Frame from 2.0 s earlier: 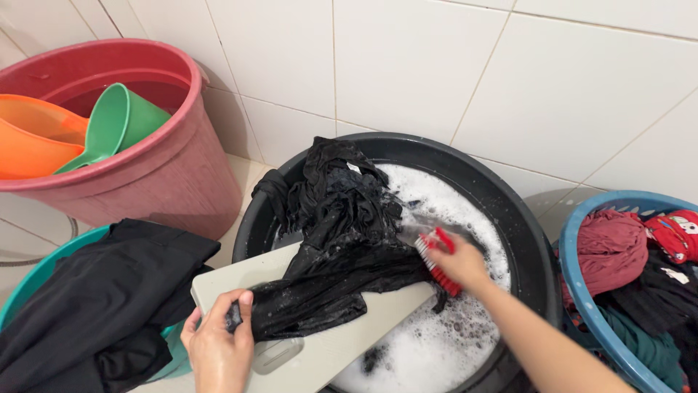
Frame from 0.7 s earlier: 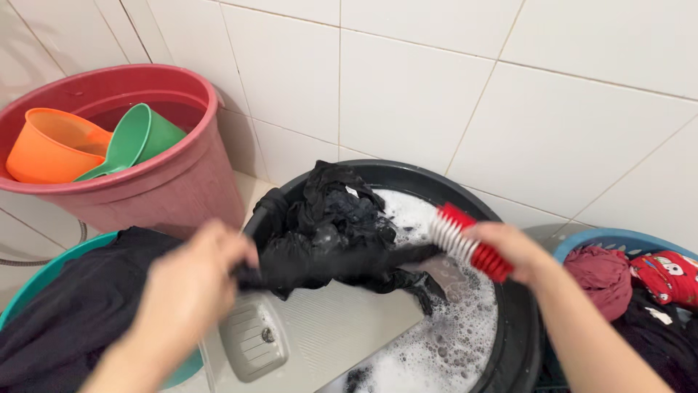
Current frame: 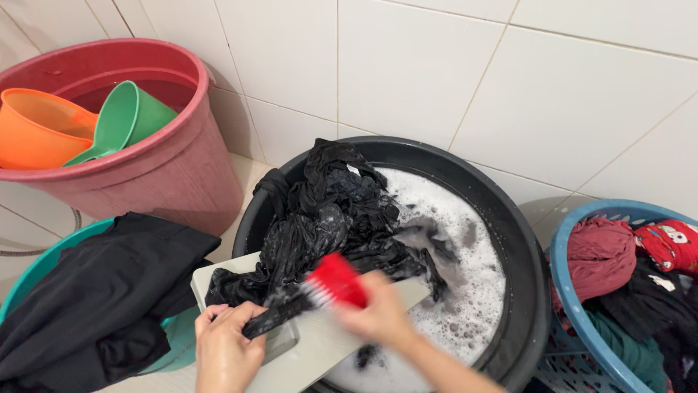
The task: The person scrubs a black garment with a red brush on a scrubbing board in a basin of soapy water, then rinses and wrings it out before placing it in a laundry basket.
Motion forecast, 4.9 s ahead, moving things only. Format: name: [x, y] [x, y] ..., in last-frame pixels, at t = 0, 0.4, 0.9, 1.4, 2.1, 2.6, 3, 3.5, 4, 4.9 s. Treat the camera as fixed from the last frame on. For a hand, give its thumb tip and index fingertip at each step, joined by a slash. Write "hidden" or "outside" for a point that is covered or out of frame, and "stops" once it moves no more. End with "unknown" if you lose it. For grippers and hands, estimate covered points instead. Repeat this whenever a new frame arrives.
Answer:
wet black garment: [300, 273] [303, 263] [344, 260] [355, 255] [308, 273] [216, 254] [338, 287] [326, 282] [335, 271] [370, 280]
red scrubbing brush: [338, 284] [313, 299] [470, 290] stops
white soap bar: hidden hidden hidden hidden hidden [330, 224] [330, 224] [382, 211] [420, 201] [344, 246]
left hand: [265, 327]/[265, 315] [275, 327]/[272, 318] [326, 289]/[324, 282] [262, 186]/[246, 156] [284, 237]/[293, 233] [84, 158]/[146, 140] [269, 260]/[293, 257] [274, 243]/[301, 242] [318, 251]/[334, 250] [325, 252]/[354, 261]
right hand: [335, 307]/[343, 291] [317, 328]/[329, 307] [404, 295]/[416, 250] [445, 247]/[434, 254] [349, 315]/[344, 303] [342, 276]/[334, 257] [414, 250]/[405, 229] [332, 220]/[329, 221] [426, 203]/[424, 202] [342, 249]/[334, 238]

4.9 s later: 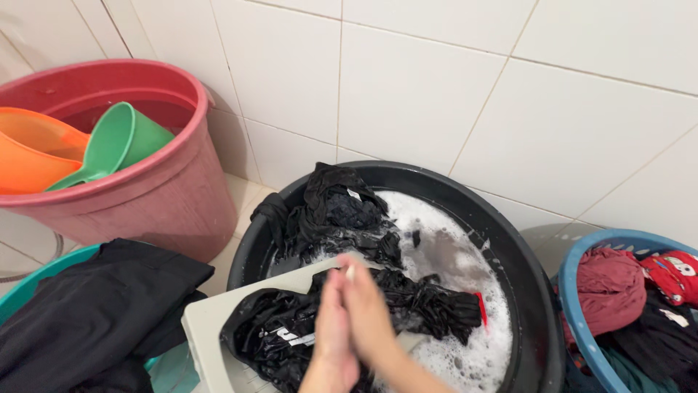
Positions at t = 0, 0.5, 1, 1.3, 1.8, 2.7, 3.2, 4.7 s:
wet black garment: [376, 306] [361, 302] [368, 308] [366, 306] [367, 309] [375, 302] [356, 339] [418, 329]
white soap bar: [350, 272] [317, 325] [328, 306] [335, 295] [339, 278] [381, 243] stops
left hand: [328, 276]/[358, 284] [308, 293]/[322, 280] [316, 286]/[331, 270] [322, 283]/[332, 265] [326, 275]/[354, 275] [317, 253]/[342, 253] [384, 277]/[404, 295] [443, 290]/[453, 329]
right hand: [347, 274]/[338, 261] [320, 311]/[319, 285] [321, 301]/[321, 273] [341, 307]/[338, 279] [343, 291]/[341, 263] [421, 285]/[424, 253] [395, 304]/[415, 321] [490, 237]/[488, 284]

